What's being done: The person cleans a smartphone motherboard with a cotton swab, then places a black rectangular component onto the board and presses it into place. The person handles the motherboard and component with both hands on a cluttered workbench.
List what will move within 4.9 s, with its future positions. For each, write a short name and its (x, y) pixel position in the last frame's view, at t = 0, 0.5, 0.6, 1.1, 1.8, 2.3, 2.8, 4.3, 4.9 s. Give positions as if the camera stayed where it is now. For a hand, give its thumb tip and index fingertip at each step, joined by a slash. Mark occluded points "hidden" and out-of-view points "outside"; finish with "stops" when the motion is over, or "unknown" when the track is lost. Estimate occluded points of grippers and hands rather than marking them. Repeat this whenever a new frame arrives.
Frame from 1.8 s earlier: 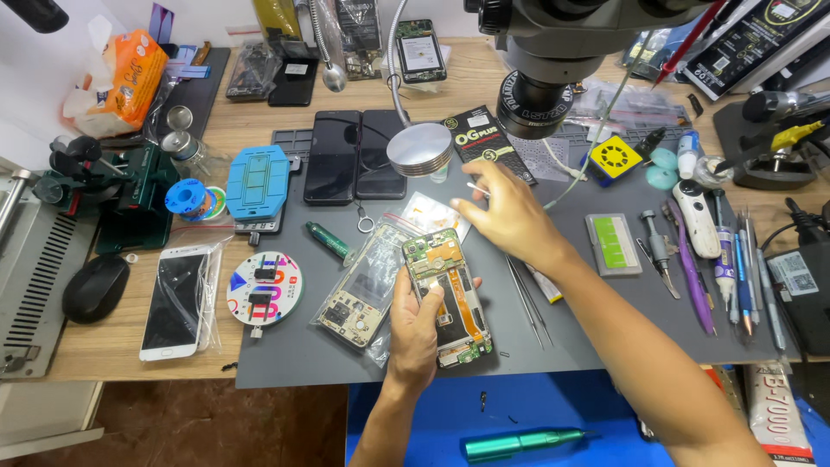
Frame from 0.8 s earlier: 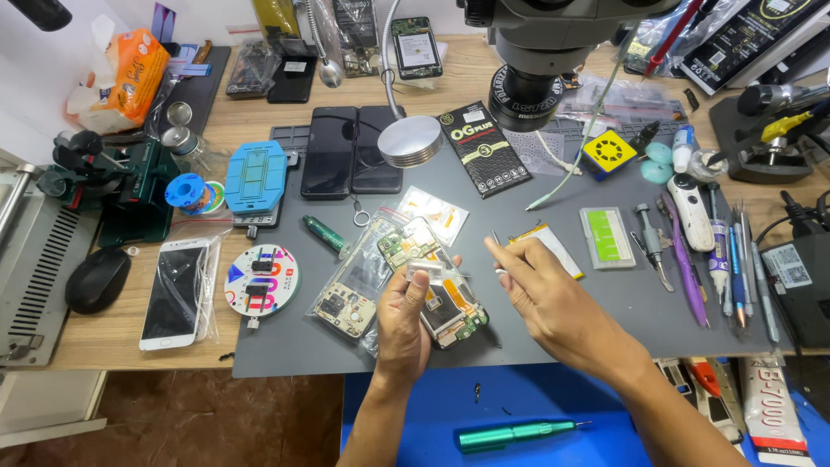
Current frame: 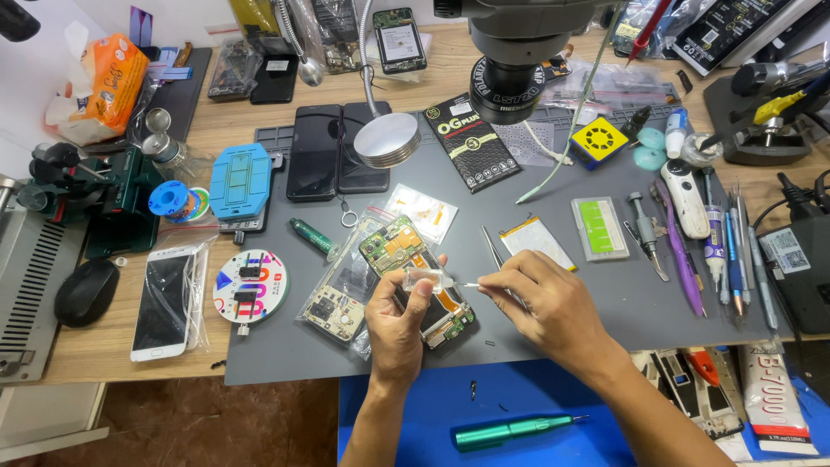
opened smartphone with exposed motherboard: (418, 283) (420, 283) (420, 283) (421, 282) (421, 283) (421, 283) (424, 283) (442, 292) (446, 296)
white cotton swab: (477, 285) (477, 288) (477, 287) (478, 287) (478, 287) (478, 287) (480, 282) (572, 244) (440, 269)
small clear plastic bottle: (428, 279) (430, 280) (431, 280) (432, 281) (431, 281) (433, 282) (430, 279) (565, 213) (565, 213)
left hand: (432, 280)/(434, 277) (434, 282)/(433, 282) (433, 282)/(434, 281) (434, 283)/(433, 281) (432, 282)/(433, 284) (435, 283)/(434, 284) (424, 282)/(436, 279) (434, 278)/(421, 234) (448, 287)/(416, 237)
right hand: (490, 284)/(485, 284) (484, 290)/(484, 284) (484, 290)/(485, 285) (484, 290)/(486, 285) (486, 290)/(487, 284) (486, 291)/(487, 286) (486, 292)/(482, 281) (580, 254)/(594, 241) (450, 269)/(447, 266)

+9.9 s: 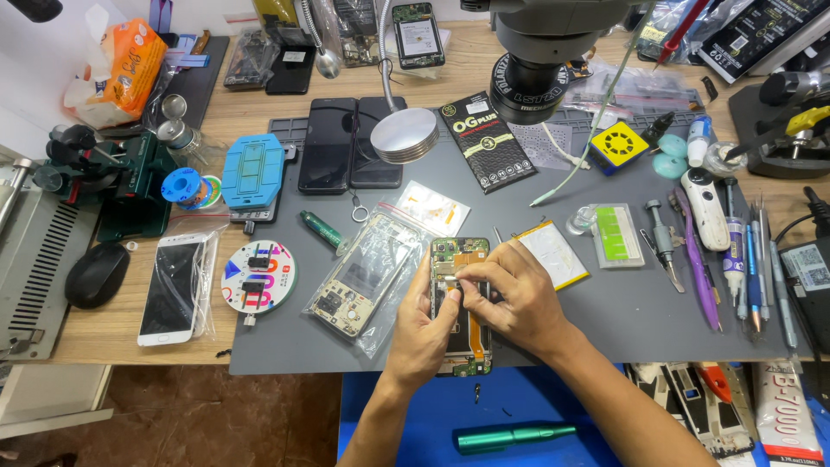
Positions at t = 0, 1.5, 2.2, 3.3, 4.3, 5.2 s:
white cotton swab: (456, 278) (461, 272) (461, 276) (463, 272) (482, 254) (463, 270)
left hand: (457, 289)/(439, 241) (454, 287)/(429, 242) (456, 290)/(432, 240) (458, 288)/(434, 242) (443, 281)/(422, 237) (443, 281)/(422, 236)
right hand: (462, 282)/(462, 275) (470, 277)/(468, 269) (465, 280)/(468, 274) (469, 279)/(469, 271) (490, 261)/(488, 255) (472, 274)/(471, 267)

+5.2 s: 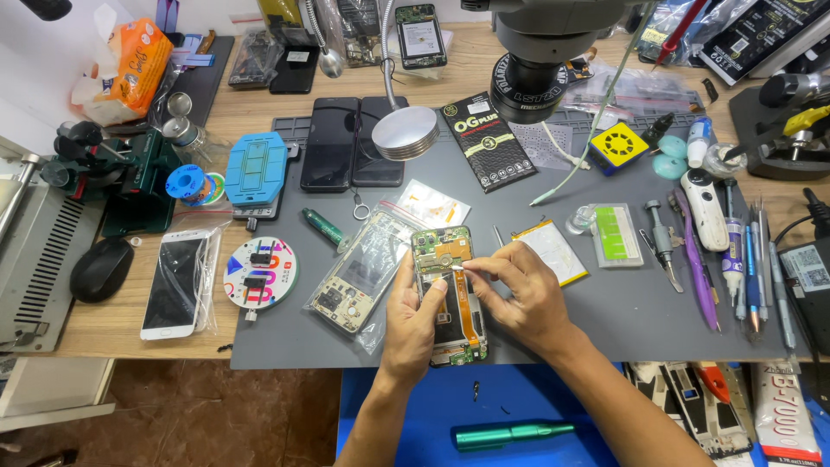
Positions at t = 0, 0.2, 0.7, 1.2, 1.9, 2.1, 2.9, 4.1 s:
white cotton swab: (462, 267) (458, 269) (454, 270) (454, 271) (466, 237) (455, 236) (447, 233) (480, 255)
left hand: (442, 278)/(422, 233) (448, 282)/(428, 235) (450, 285)/(428, 236) (451, 288)/(428, 237) (452, 285)/(425, 233) (450, 285)/(424, 234) (450, 289)/(427, 236) (451, 273)/(444, 253)
right hand: (471, 271)/(470, 264) (464, 273)/(461, 268) (459, 276)/(459, 269) (458, 276)/(458, 271) (471, 268)/(465, 257) (467, 269)/(451, 255) (466, 269)/(438, 246) (496, 274)/(473, 264)

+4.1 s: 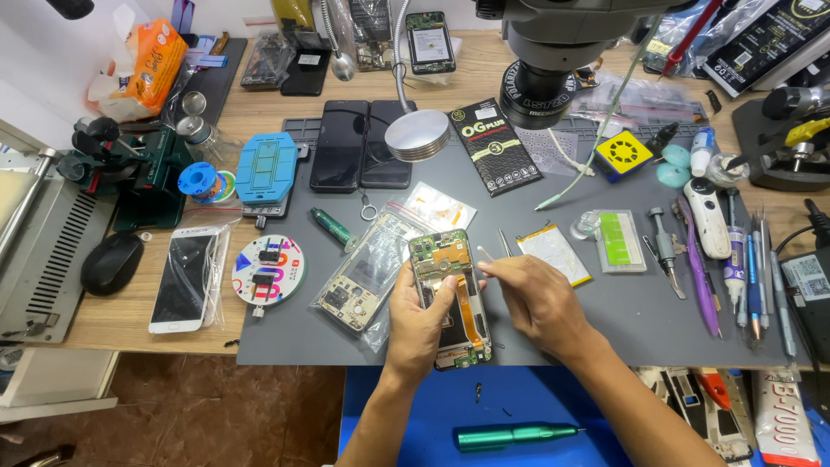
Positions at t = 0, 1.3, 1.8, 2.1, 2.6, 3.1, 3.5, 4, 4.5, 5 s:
white cotton swab: (488, 257) (471, 274) (477, 274) (476, 274) (474, 273) (473, 277) (476, 274) (488, 270) (478, 271) (478, 274)
right hand: (503, 276)/(481, 265) (480, 279)/(472, 271) (487, 279)/(481, 273) (483, 279)/(481, 273) (478, 277)/(475, 272) (477, 282)/(476, 276) (482, 277)/(481, 273) (494, 270)/(494, 268) (485, 273)/(483, 269) (483, 277)/(483, 274)

